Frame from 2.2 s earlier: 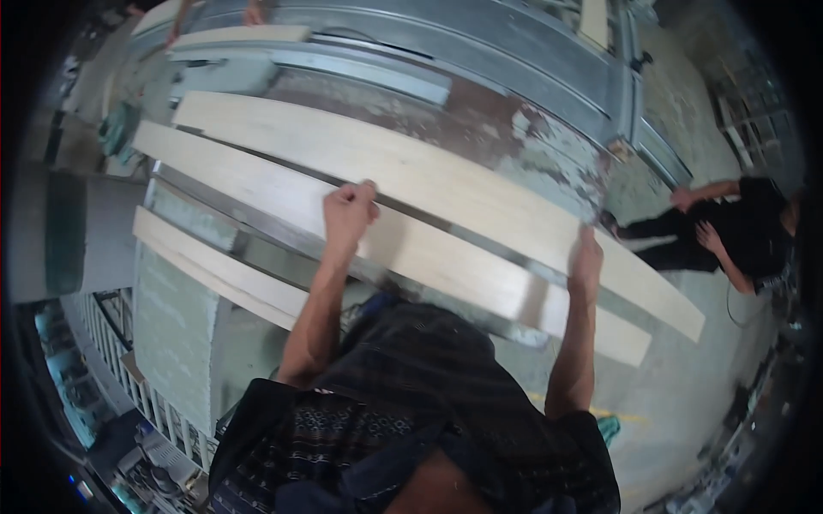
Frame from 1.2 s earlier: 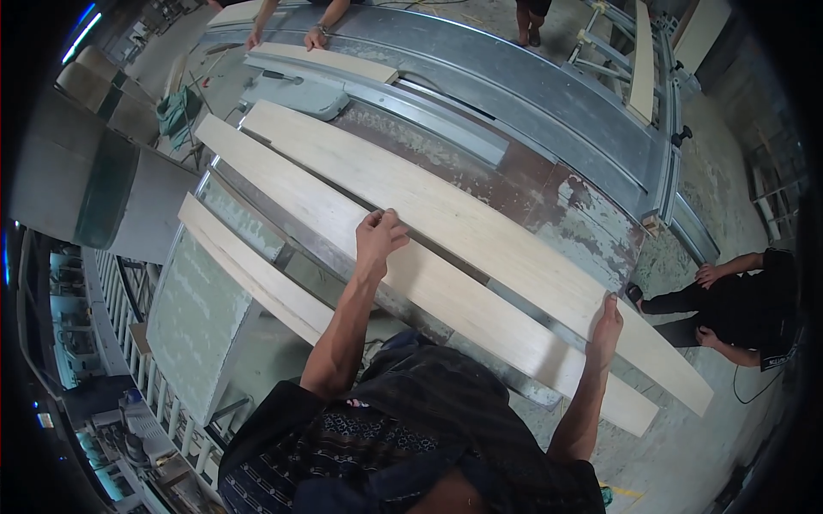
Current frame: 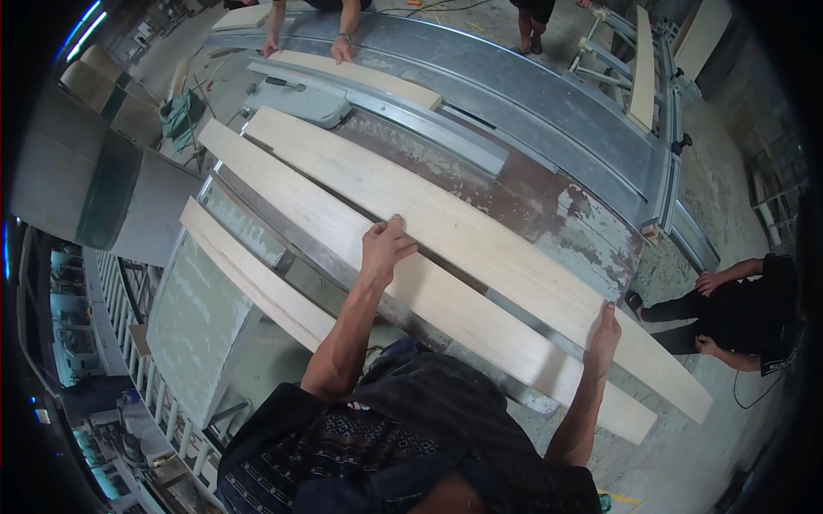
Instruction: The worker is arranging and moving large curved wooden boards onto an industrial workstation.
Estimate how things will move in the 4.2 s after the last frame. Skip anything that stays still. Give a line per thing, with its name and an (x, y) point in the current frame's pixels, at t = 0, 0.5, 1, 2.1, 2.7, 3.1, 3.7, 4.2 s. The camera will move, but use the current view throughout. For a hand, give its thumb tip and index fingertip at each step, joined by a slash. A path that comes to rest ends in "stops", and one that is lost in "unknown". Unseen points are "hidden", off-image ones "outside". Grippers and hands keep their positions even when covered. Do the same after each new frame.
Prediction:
left hand: (397, 215)/(400, 226) (397, 215)/(399, 227) (398, 216)/(400, 226) (404, 218)/(403, 229) (409, 218)/(407, 230) (411, 219)/(408, 231) (408, 221)/(406, 228) (378, 189)/(380, 190)
right hand: (612, 303)/(595, 309) (612, 303)/(595, 310) (612, 304)/(596, 310) (614, 304)/(597, 311) (614, 304)/(598, 312) (613, 304)/(598, 313) (609, 308)/(602, 303) (591, 307)/(583, 293)

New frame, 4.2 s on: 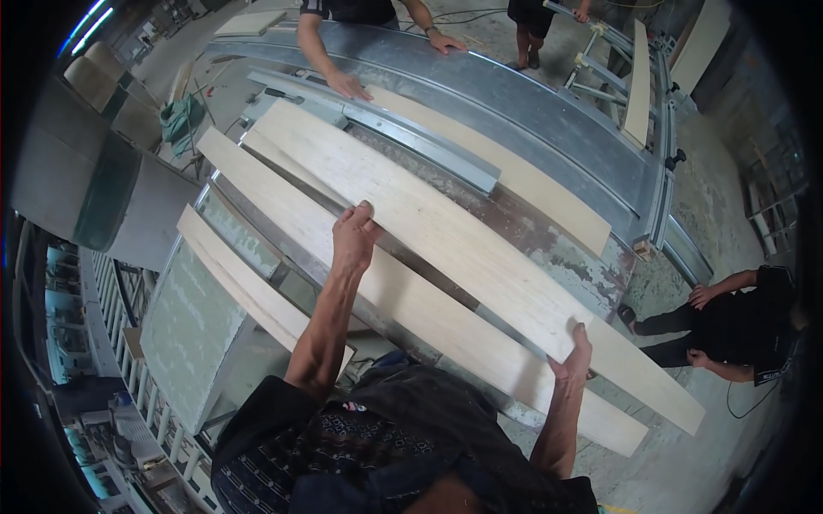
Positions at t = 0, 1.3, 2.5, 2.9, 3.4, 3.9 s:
short wide pale wooden board: (418, 212) (418, 173) (423, 80) (337, 77) stops
pair of narrow pale wooden boards: (248, 285) (248, 285) (248, 285) (248, 285) (283, 304) (319, 296)
left hand: (366, 203)/(368, 205) (367, 151)/(377, 152) (370, 148)/(377, 144) (257, 338)/(258, 336) (285, 326)/(292, 323) (264, 282)/(274, 278)
right hand: (576, 322)/(569, 308) (533, 269)/(528, 247) (487, 166)/(478, 158) (366, 291)/(359, 287) (353, 343)/(356, 344) (418, 329)/(416, 321)

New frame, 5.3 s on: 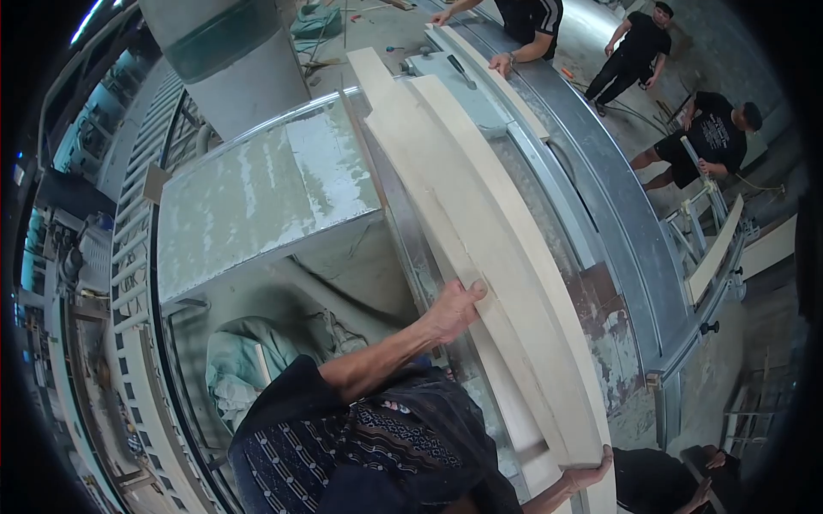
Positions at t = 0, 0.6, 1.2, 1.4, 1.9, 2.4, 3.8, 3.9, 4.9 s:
pair of narrow pale wooden boards: (495, 276) (547, 369) (547, 376) (543, 378) (553, 374) (556, 380) (528, 318) (529, 320) (562, 372)
left hand: (482, 281)/(496, 273) (441, 235)/(453, 232) (436, 219)/(449, 220) (437, 220)/(448, 220) (446, 226)/(464, 227) (451, 226)/(470, 228) (476, 291)/(488, 269) (478, 292)/(489, 270) (458, 290)/(470, 281)
right hand: (610, 457)/(607, 445) (608, 455)/(594, 437) (598, 456)/(596, 440) (599, 454)/(594, 438) (597, 451)/(592, 440) (598, 451)/(592, 438) (589, 466)/(586, 455) (589, 466)/(586, 456) (590, 477)/(586, 466)

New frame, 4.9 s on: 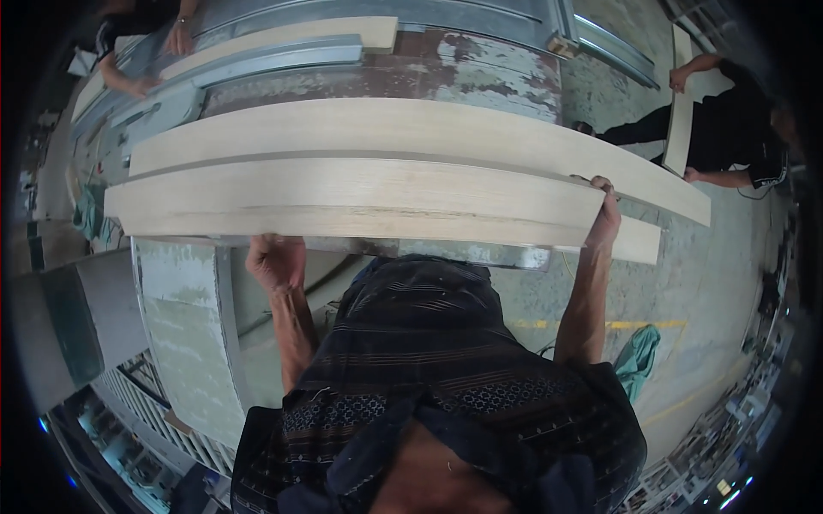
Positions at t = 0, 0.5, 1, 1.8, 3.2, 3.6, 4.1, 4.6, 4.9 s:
pair of narrow pale wooden boards: (360, 199) (382, 198) (349, 188) (294, 158) (378, 135) (352, 131) (314, 124) (276, 79) (253, 33)
left hand: (269, 239)/(263, 223) (260, 229)/(258, 218) (259, 209)/(262, 202) (260, 180)/(264, 164) (228, 163)/(234, 154) (231, 164)/(239, 150) (233, 154)/(242, 145) (186, 115)/(199, 100) (177, 73)/(190, 60)
right hand: (611, 190)/(594, 184) (608, 185)/(587, 179) (603, 179)/(583, 174) (599, 161)/(576, 153) (552, 150)/(535, 132) (552, 152)/(534, 138) (560, 142)/(534, 130) (469, 87)/(465, 70) (381, 44)/(382, 34)

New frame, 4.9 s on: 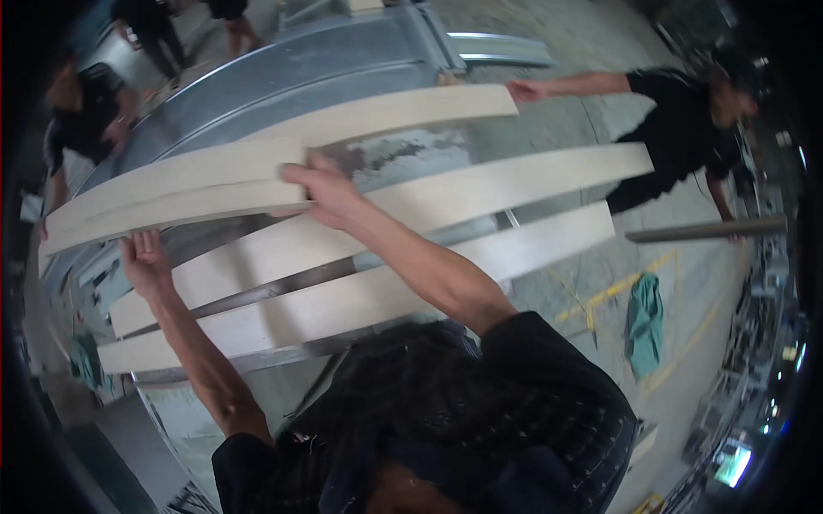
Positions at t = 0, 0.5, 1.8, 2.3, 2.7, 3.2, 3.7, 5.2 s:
pair of narrow pale wooden boards: (174, 190) (126, 250) stops
long pale wooden board: (360, 298) (360, 298) (360, 298) (360, 298) (360, 298) (360, 298) (360, 298) (213, 368)
left hand: (124, 240)/(130, 223) (148, 258)/(156, 236) (242, 350)/(253, 343) (242, 353)/(255, 350) (256, 352)/(257, 355) (259, 351)/(254, 354) (269, 358)/(270, 356) (164, 490)/(141, 434)
right hand: (282, 172)/(281, 156) (312, 318)/(301, 310) (556, 258)/(548, 259) (549, 265)/(544, 260) (543, 269)/(538, 259) (544, 272)/(551, 264) (478, 294)/(463, 242) (475, 345)/(475, 323)

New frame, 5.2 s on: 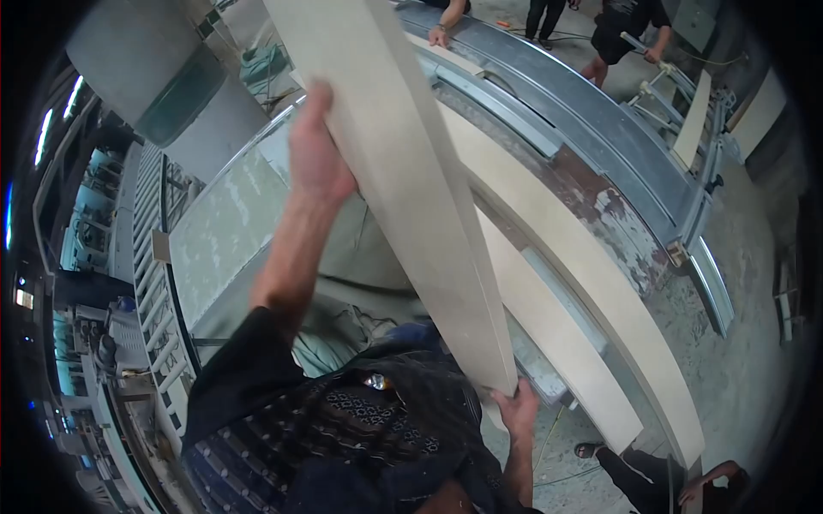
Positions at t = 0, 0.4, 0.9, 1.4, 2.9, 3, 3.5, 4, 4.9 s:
long pale wooden board: (392, 154) (378, 95) (455, 58) (577, 289) (503, 220) (508, 217) (499, 234) (500, 248) (495, 285)
left hand: (313, 82)/(360, 68) (341, 133)/(394, 104) (416, 226)/(402, 214) (519, 334)/(486, 307) (490, 146)/(457, 141) (493, 146)/(462, 143) (433, 125)/(423, 116) (453, 171)/(455, 185) (473, 192)/(480, 202)
right hand: (491, 394)/(511, 384) (462, 328)/(479, 304) (701, 390)/(732, 215) (720, 350)/(720, 304) (647, 377)/(645, 364) (646, 374)/(641, 359) (628, 368)/(626, 355) (621, 355)/(615, 342) (600, 349)/(595, 332)

